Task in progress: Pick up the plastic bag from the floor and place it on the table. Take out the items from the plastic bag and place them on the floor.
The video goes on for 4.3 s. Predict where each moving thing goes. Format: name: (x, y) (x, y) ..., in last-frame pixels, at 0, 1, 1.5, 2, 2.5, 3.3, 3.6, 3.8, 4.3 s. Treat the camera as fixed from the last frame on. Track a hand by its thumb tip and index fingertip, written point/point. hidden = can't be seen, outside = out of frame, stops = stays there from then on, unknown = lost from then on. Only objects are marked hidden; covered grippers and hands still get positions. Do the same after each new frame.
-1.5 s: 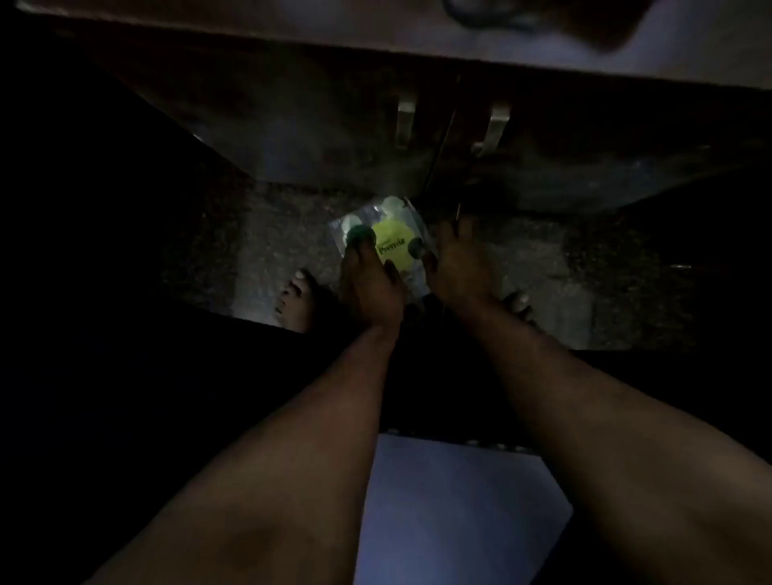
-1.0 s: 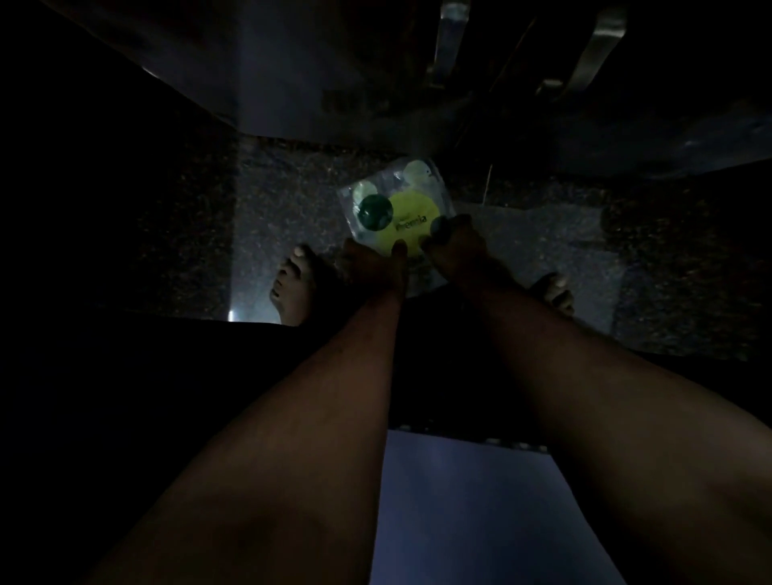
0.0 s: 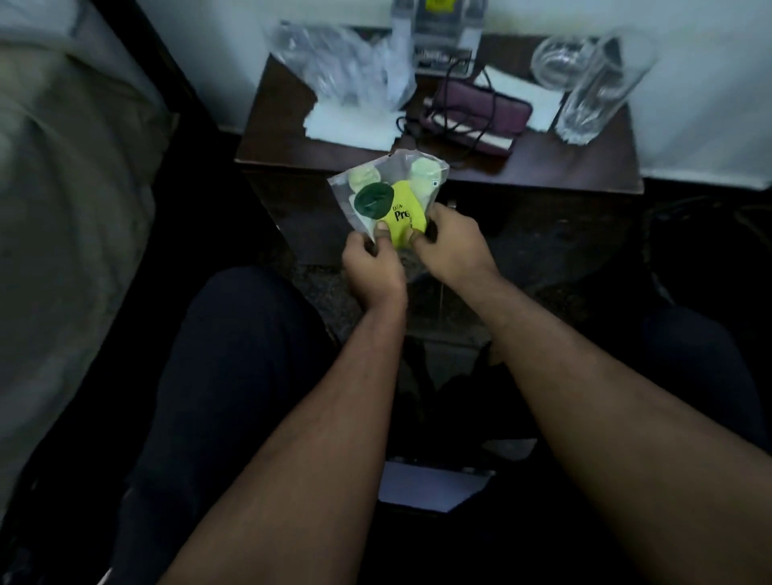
yellow and green printed plastic pouch: (392, 205) (251, 10) (237, 15) (458, 73) (664, 128) (726, 167) (722, 156) (703, 156) (730, 232)
crumpled clear plastic bag: (344, 70) (373, 57) (362, 33) (516, 48) (770, 144) (709, 284) (678, 277) stops
left hand: (377, 225)/(382, 244) (226, 50)/(238, 38) (209, 41)/(224, 39) unknown
right hand: (410, 231)/(418, 218) (373, 63)/(391, 20) (369, 53)/(378, 27) (502, 83)/(511, 74) (762, 158)/outside (748, 245)/(762, 266) outside outside outside

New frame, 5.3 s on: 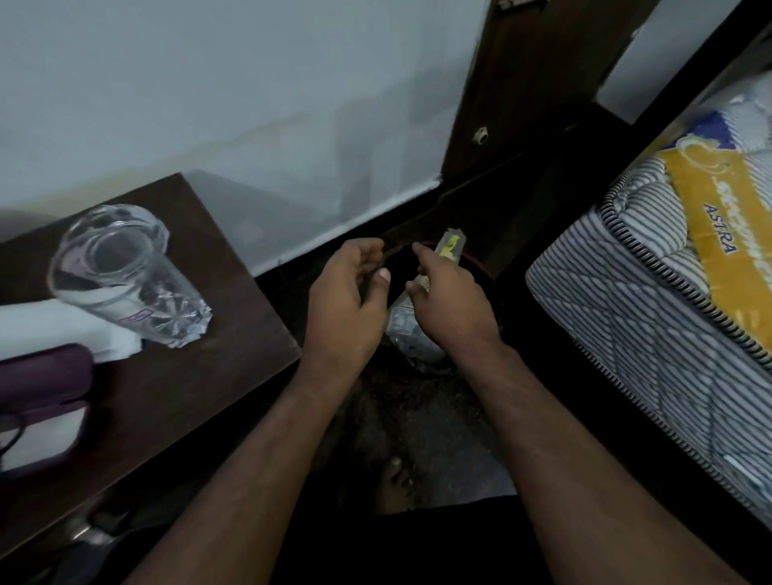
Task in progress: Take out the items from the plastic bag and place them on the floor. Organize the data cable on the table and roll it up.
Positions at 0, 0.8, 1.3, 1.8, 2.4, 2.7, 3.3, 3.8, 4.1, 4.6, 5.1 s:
left hand: (380, 271)/(377, 243) outside outside outside outside outside outside outside outside outside unknown
right hand: (409, 277)/(416, 235) outside outside outside outside outside outside outside outside outside outside

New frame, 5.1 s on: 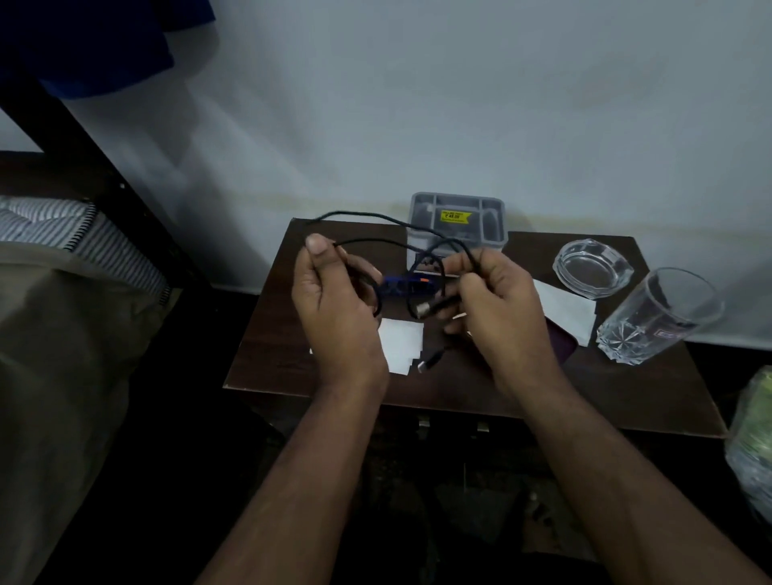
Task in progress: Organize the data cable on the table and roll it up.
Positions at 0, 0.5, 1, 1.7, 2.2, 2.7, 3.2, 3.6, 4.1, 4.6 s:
black USB data cable: (398, 263) (419, 270) (430, 320) hidden outside outside hidden outside (627, 487) (492, 402)
left hand: (314, 238)/(350, 261) (357, 237)/(386, 234) (389, 295)/(399, 302) unknown
right hand: (466, 287)/(440, 270) (448, 258)/(430, 254) (453, 299)/(444, 294) unknown

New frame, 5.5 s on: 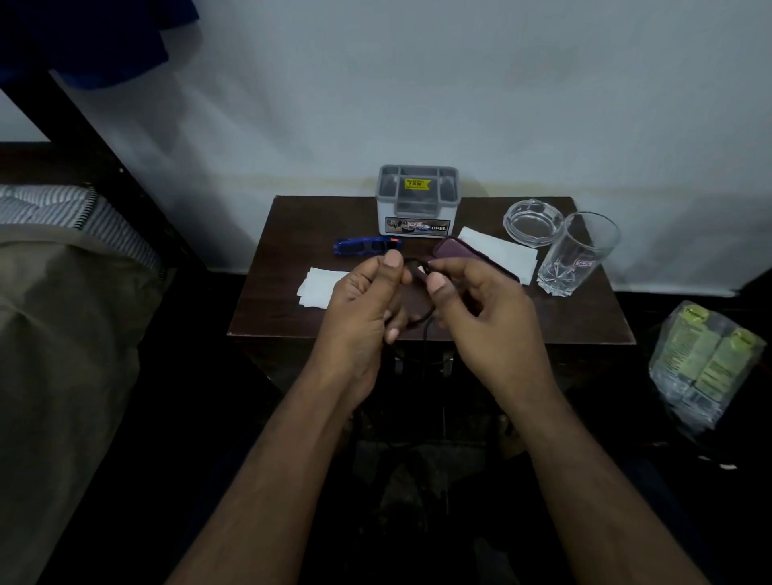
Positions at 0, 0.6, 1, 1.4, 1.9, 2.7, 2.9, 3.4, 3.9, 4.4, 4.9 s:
black USB data cable: (416, 293) (380, 268) (381, 284) (395, 286) (425, 310) (425, 276) (421, 256) (375, 291) (366, 288) (385, 299) (422, 320)
left hand: (395, 253)/(410, 283) (346, 234)/(364, 250) (356, 237)/(372, 268) (371, 242)/(389, 280) (427, 298)/(421, 325) (415, 335)/(406, 344) (387, 303)/(381, 276) (360, 263)/(377, 242) (330, 247)/(359, 251) (349, 245)/(366, 280) (396, 268)/(406, 297)
right hand: (433, 277)/(431, 266) (400, 305)/(401, 342) (422, 306)/(436, 322) (435, 294)/(441, 299) (430, 305)/(425, 292) (499, 283)/(486, 262) (524, 277)/(497, 265) (421, 326)/(412, 355) (425, 347)/(428, 364) (457, 298)/(471, 302) (462, 300)/(452, 278)

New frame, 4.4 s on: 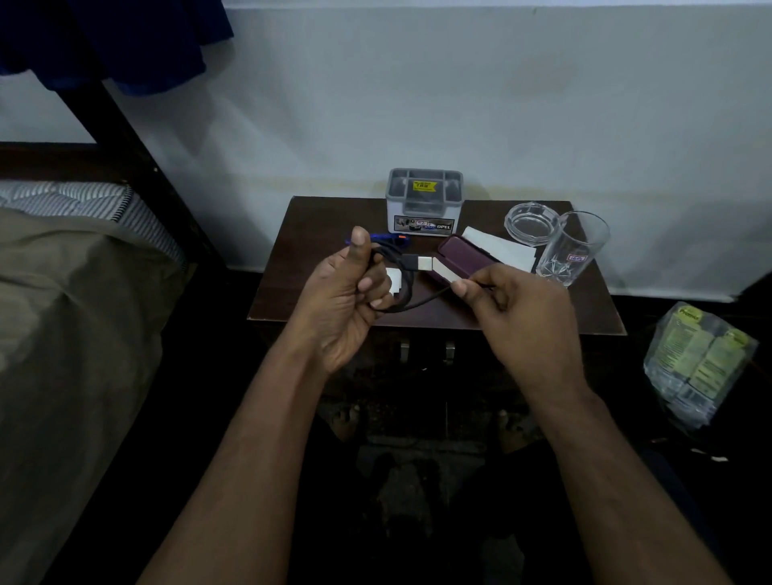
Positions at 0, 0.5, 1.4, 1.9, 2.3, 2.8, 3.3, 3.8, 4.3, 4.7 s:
black USB data cable: (393, 277) (426, 296) (349, 298) (360, 267) (315, 266) (330, 299) (338, 304) (351, 303) (356, 301) (358, 289)
left hand: (363, 229)/(377, 260) (404, 249)/(412, 274) (304, 228)/(343, 223) (340, 251)/(344, 271) (272, 227)/(289, 251) (310, 257)/(326, 280) (336, 245)/(350, 284) (343, 252)/(335, 261) (349, 266)/(352, 264) (333, 253)/(344, 266)
right hand: (457, 278)/(470, 284) (462, 281)/(452, 261) (363, 278)/(355, 267) (373, 237)/(381, 205) (325, 247)/(317, 243) (352, 305)/(356, 299) (356, 250)/(337, 257) (366, 267)/(348, 257) (345, 294)/(346, 281) (361, 282)/(360, 287)

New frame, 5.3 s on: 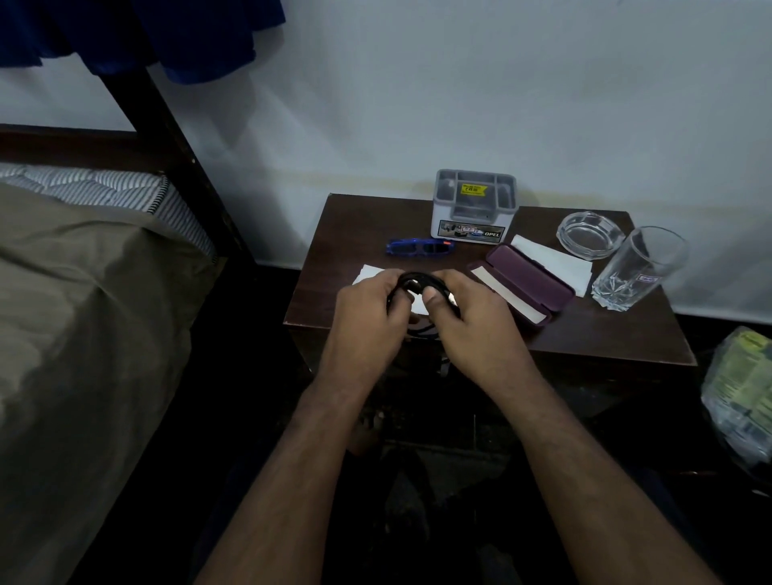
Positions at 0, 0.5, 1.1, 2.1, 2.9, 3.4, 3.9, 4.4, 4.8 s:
black USB data cable: (422, 302) (433, 316) (435, 328) (417, 330) (428, 325) (426, 342) (432, 341) (390, 293) (356, 238)
left hand: (396, 289)/(417, 284) (404, 310)/(422, 308) (400, 329)/(430, 322) (383, 324)/(404, 305) (419, 320)/(425, 297) (402, 320)/(404, 305) (414, 331)/(433, 323) (381, 287)/(379, 275) (346, 243)/(348, 237)
right hand: (427, 289)/(419, 283) (420, 307)/(429, 276) (446, 266)/(449, 267) (430, 316)/(404, 308) (426, 278)/(428, 270) (409, 317)/(400, 308) (428, 273)/(428, 284) (413, 281)/(408, 285) (383, 242)/(382, 234)

